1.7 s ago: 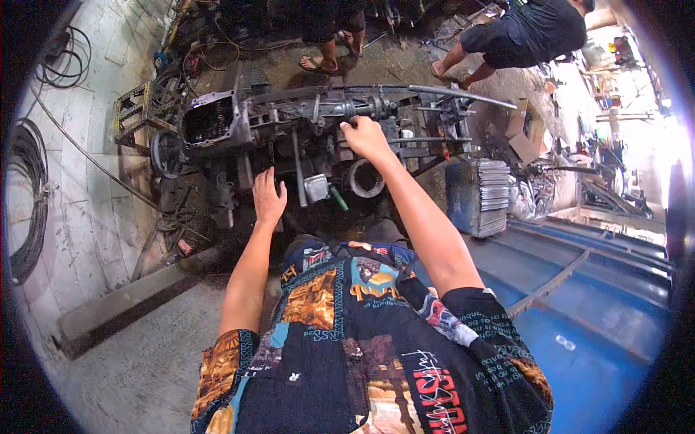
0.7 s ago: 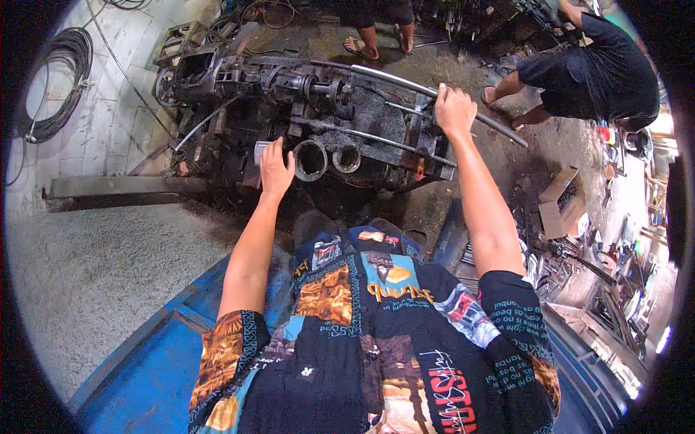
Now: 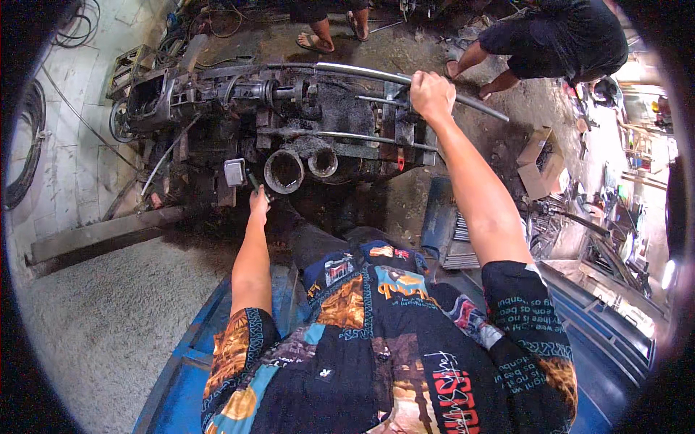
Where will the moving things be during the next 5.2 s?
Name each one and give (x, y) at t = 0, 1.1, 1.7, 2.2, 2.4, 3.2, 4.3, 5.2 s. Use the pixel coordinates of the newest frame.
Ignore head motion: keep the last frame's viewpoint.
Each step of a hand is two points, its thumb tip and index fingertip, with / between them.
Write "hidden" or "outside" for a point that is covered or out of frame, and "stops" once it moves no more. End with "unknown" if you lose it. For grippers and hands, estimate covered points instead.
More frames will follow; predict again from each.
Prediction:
long steel pipe handle: (419, 82) (407, 87) (395, 91) (371, 88) (366, 87) (360, 91) (366, 79) (367, 78)
left hand: (257, 188)/(259, 195) (250, 78)/(246, 75) (259, 63)/(261, 60) (258, 66)/(261, 61) (257, 66)/(262, 61) (261, 64)/(264, 55) (257, 107)/(250, 101) (253, 187)/(240, 178)
right hand: (414, 72)/(417, 81) (430, 115)/(432, 109) (408, 84)/(397, 83) (387, 82)/(374, 80) (382, 80)/(369, 79) (380, 82)/(368, 82) (364, 126)/(376, 124) (356, 62)/(365, 73)

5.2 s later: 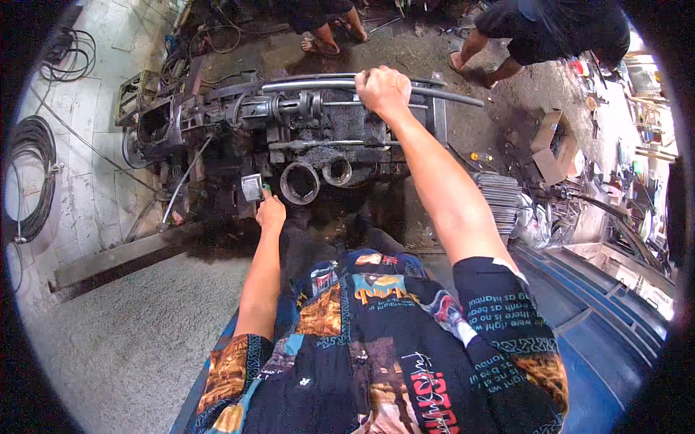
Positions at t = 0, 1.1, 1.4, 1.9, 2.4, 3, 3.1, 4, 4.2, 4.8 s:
small brush with red-tipped handle: hidden (410, 141) (411, 149) (345, 124) (332, 131) (334, 130) (340, 141) (340, 120) (333, 104) (392, 169)
right hand: (362, 72)/(373, 81) (409, 159)/(418, 154) (411, 159)/(419, 158) (347, 144)/(350, 128) (331, 147)/(338, 131) (335, 147)/(340, 128) (339, 159)/(345, 140) (338, 145)/(347, 126) (331, 132)/(342, 113) (395, 182)/(399, 171)

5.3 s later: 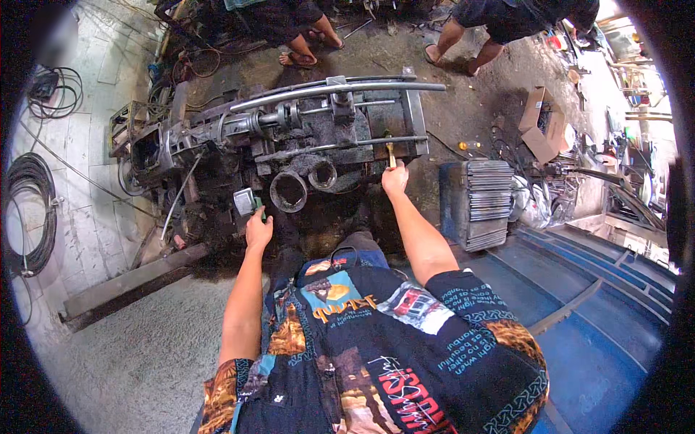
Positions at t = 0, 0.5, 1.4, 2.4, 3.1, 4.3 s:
small brush with red-tipped handle: (391, 156) (395, 150) (308, 140) (395, 152) stops
right hand: (390, 167)/(396, 163) (388, 160)/(397, 157) (313, 159)/(320, 137) (391, 166)/(399, 156) (349, 159)/(351, 151) (321, 59)/(322, 69)

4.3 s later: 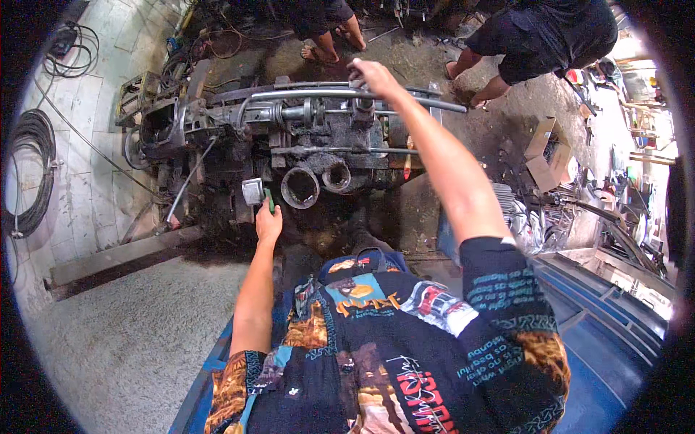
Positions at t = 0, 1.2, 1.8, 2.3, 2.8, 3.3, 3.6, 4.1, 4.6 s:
long steel pipe handle: (362, 94) (360, 91) (358, 92) (357, 91) (355, 90) (339, 88) stops
left hand: (278, 205)/(268, 197) (275, 205)/(265, 199) (275, 205)/(265, 202) (280, 212)/(275, 215) (289, 212)/(281, 219) (228, 215)/(222, 214) (198, 185)/(194, 181) (183, 187)/(182, 183) (178, 179)/(175, 173)
right hand: (356, 62)/(354, 71) (340, 82)/(363, 89) (340, 83)/(362, 88) (341, 82)/(364, 87) (345, 80)/(367, 84) (330, 91)/(336, 81) (232, 151)/(239, 156) (213, 164)/(212, 168) (201, 162)/(208, 154)

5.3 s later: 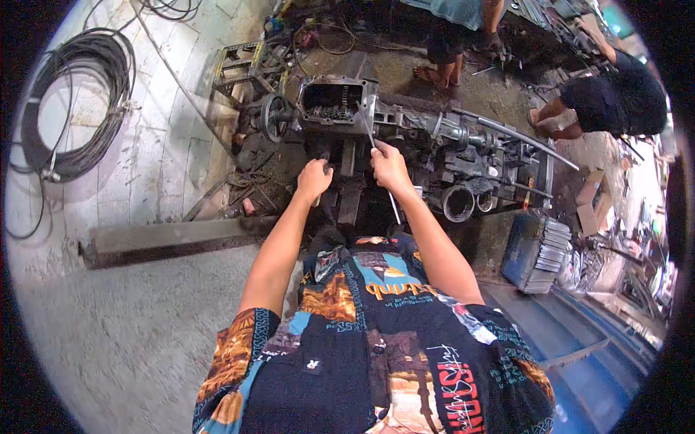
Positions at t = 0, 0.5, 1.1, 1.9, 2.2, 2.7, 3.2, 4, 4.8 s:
thin metal rod: (381, 163) (333, 157) (321, 139) (365, 125) (381, 106) (388, 100) (387, 115) (413, 185) (429, 171)
dark greasy rag: (323, 169) (322, 156) (276, 101) (279, 107) (277, 108) (272, 110) (274, 111) (306, 156) (326, 162)
left hand: (331, 170)/(326, 162) (324, 180)/(326, 161) (278, 113)/(266, 96) (281, 106)/(267, 109) (279, 110)/(265, 112) (276, 121)/(262, 122) (279, 121)/(264, 121) (311, 163)/(293, 155) (329, 174)/(316, 157)
right hand: (374, 149)/(374, 139) (351, 160)/(358, 149) (340, 137)/(349, 135) (382, 135)/(389, 139) (390, 112)/(393, 113) (391, 112)/(395, 112) (392, 121)/(400, 125) (420, 190)/(422, 179) (425, 166)/(428, 159)

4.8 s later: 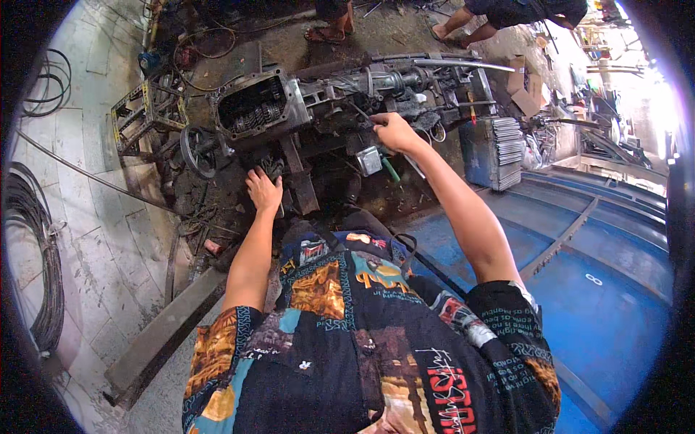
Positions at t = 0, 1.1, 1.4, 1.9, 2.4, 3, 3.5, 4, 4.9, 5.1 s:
long steel pipe handle: (466, 63) (466, 63) (466, 63) (457, 62) (450, 62) (448, 59) (452, 62) stops
green-handled lever: (390, 169) (390, 169) (390, 169) (377, 171) (367, 173) (368, 165) (375, 164) stops
thin metal rod: (391, 136) (398, 149) (398, 141) stops
left hand: (278, 179)/(256, 170) (378, 166)/(375, 144) (397, 154)/(391, 133) (404, 148)/(392, 138) (378, 172)/(368, 177) (378, 164)/(372, 173) (387, 168)/(372, 161) stops
right hand: (374, 128)/(372, 120) (428, 138)/(430, 135) (452, 106)/(453, 100) (457, 59)/(455, 53) (450, 55)/(451, 63) stops

